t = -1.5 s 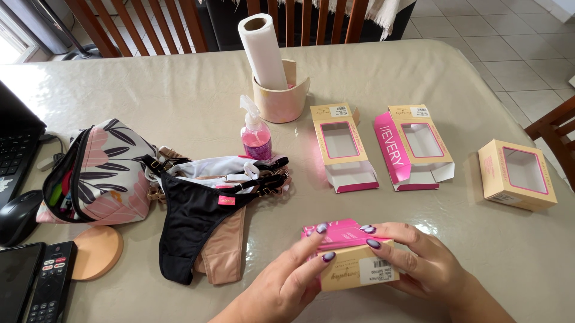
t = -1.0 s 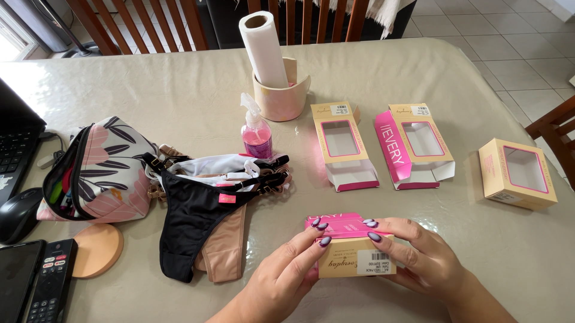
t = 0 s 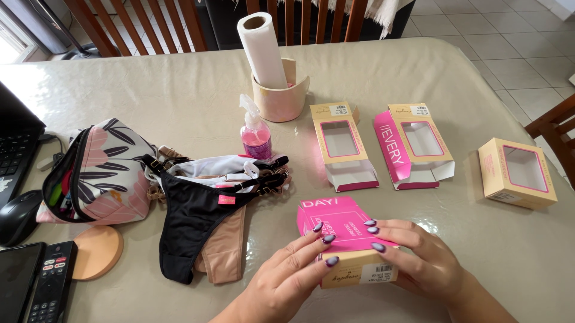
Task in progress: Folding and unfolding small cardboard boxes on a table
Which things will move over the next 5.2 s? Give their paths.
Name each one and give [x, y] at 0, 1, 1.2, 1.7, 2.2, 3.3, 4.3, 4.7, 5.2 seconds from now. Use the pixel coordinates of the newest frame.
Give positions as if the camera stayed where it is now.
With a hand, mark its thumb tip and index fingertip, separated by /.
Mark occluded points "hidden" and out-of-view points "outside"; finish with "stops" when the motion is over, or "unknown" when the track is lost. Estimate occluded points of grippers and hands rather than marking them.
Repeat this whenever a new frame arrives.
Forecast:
pink and tan cardboard window box: [346, 243] [342, 240] [341, 240] [340, 241] [338, 239] [331, 217] [327, 213] [330, 220] [328, 225]
left hand: [318, 272]/[330, 260] [318, 268]/[333, 253] [320, 269]/[332, 256] [327, 275]/[342, 266] [332, 276]/[342, 265] [320, 284]/[320, 234] [324, 279]/[324, 247] [320, 271]/[326, 241] [327, 274]/[326, 241]
right hand: [380, 270]/[382, 249] [366, 273]/[371, 242] [373, 269]/[377, 239] [387, 251]/[385, 248] [385, 251]/[383, 247] [378, 257]/[362, 232] [365, 266]/[355, 238] [359, 265]/[349, 235] [366, 272]/[352, 276]

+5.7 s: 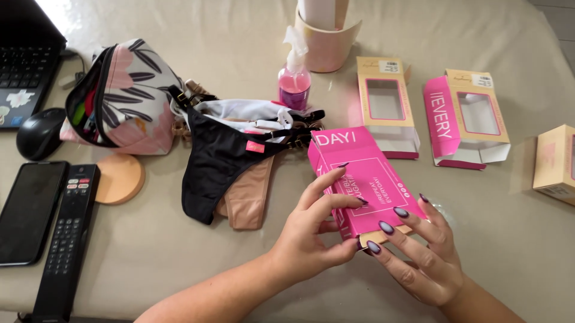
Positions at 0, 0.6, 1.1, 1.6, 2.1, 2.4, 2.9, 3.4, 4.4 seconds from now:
pink and tan cardboard window box: [363, 188] [367, 192] [368, 197] [357, 187] [355, 191] [358, 196] [356, 195] [370, 187] [377, 199]
left hand: [356, 243]/[360, 207] [351, 239]/[360, 207] [358, 240]/[356, 210] [359, 248]/[358, 210] [365, 259]/[366, 221] [368, 262]/[367, 220] [361, 249]/[362, 216] [351, 247]/[352, 208] [368, 264]/[366, 225]
right hand: [380, 252]/[373, 247] [378, 251]/[373, 241] [378, 249]/[377, 241] [381, 264]/[383, 238] [388, 243]/[378, 222] [394, 262]/[376, 238] [392, 258]/[373, 235] [407, 240]/[393, 201] [404, 252]/[409, 170]

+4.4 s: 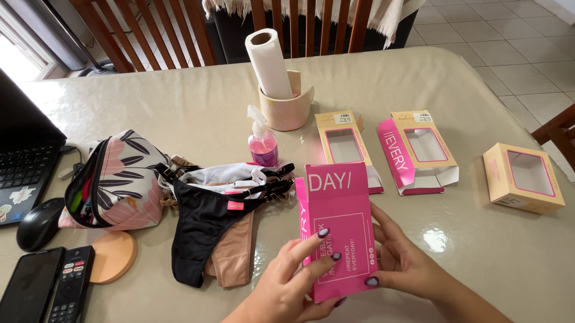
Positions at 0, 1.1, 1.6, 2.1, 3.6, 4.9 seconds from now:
pink and tan cardboard window box: [338, 233] [347, 275] [359, 260] [357, 249] [358, 246] [357, 238]
left hand: [342, 295]/[332, 258] [325, 288]/[322, 242] [340, 289]/[327, 244] [330, 286]/[314, 223] [329, 270]/[333, 242] [327, 267]/[328, 233]
right hand: [367, 277]/[362, 203] [367, 263]/[347, 256] [403, 292]/[411, 252] [377, 277]/[381, 210] [376, 272]/[367, 228] [377, 266]/[373, 208]

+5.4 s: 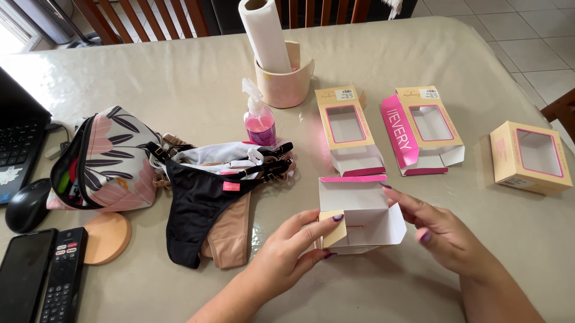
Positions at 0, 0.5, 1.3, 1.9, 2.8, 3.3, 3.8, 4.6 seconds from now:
pink and tan cardboard window box: [358, 218] [367, 229] [356, 229] [356, 232] [352, 230] [351, 231] [348, 231] [354, 240]
left hand: [325, 250]/[335, 221] [330, 257]/[340, 230] [326, 250]/[328, 220] [319, 247]/[335, 242] [314, 244]/[324, 237] [316, 243]/[325, 233] [315, 243]/[332, 236] [326, 254]/[337, 248]
right hand: [418, 232]/[386, 193] [401, 234]/[413, 215] [401, 234]/[397, 230] [400, 249]/[392, 249] [394, 253]/[386, 251] [395, 255]/[385, 255] [391, 250]/[381, 249] [382, 261]/[363, 256]

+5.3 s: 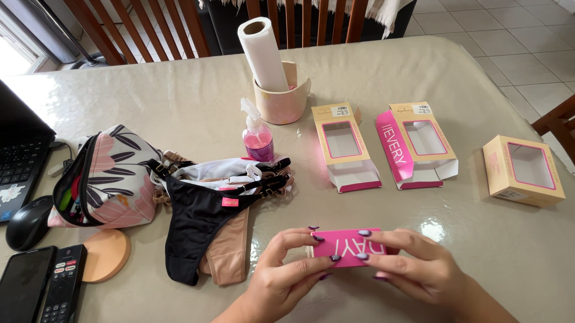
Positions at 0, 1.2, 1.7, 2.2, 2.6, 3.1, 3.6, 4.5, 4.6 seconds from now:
pink and tan cardboard window box: [348, 250] [329, 233] [493, 153] [550, 152] [545, 151] [530, 153] stops
pink and tan cardboard window box: [416, 144] [416, 144] [416, 144] [416, 144] [416, 144] [416, 144] [421, 141] [332, 232] [343, 240]
left hand: [322, 269]/[330, 260] [302, 247]/[299, 221] [316, 258]/[316, 224] [321, 262]/[328, 239] [324, 271]/[333, 243] [333, 277]/[340, 252] [332, 272]/[337, 256] [313, 255]/[267, 201] [321, 264]/[275, 204]
right hand: [382, 273]/[369, 262] [368, 263]/[364, 205] [551, 155]/[551, 147] outside outside [446, 171]/[464, 150] [457, 164]/[454, 167] [384, 290]/[376, 280] [387, 278]/[380, 275]

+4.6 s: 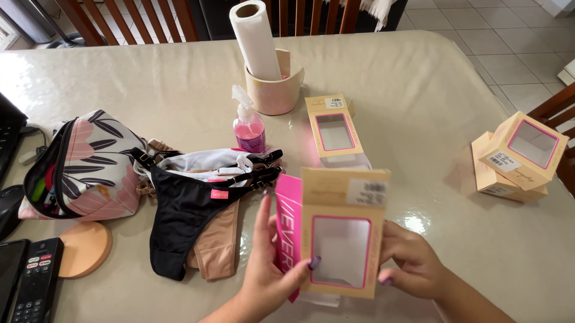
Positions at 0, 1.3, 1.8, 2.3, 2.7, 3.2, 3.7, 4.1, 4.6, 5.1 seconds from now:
pink and tan cardboard window box: [334, 235] [358, 259] [352, 256] [340, 242] [335, 236] [337, 226] [340, 228] stops
left hand: [311, 260]/[265, 198] [315, 260]/[330, 260] [307, 260]/[321, 257] [310, 262]/[321, 253] [320, 264]/[333, 265] [319, 265]/[339, 280] [339, 287]/[339, 293] [332, 284]/[326, 289] [329, 280]/[321, 284] [331, 289]/[334, 287]
right hand: [377, 274]/[370, 271] [396, 252]/[385, 236] [386, 261]/[373, 255] [385, 258]/[384, 240] [384, 254]/[377, 240] [396, 252]/[371, 229] [401, 251]/[380, 234] [404, 254]/[382, 237] [404, 256]/[382, 238] [404, 260]/[381, 239]

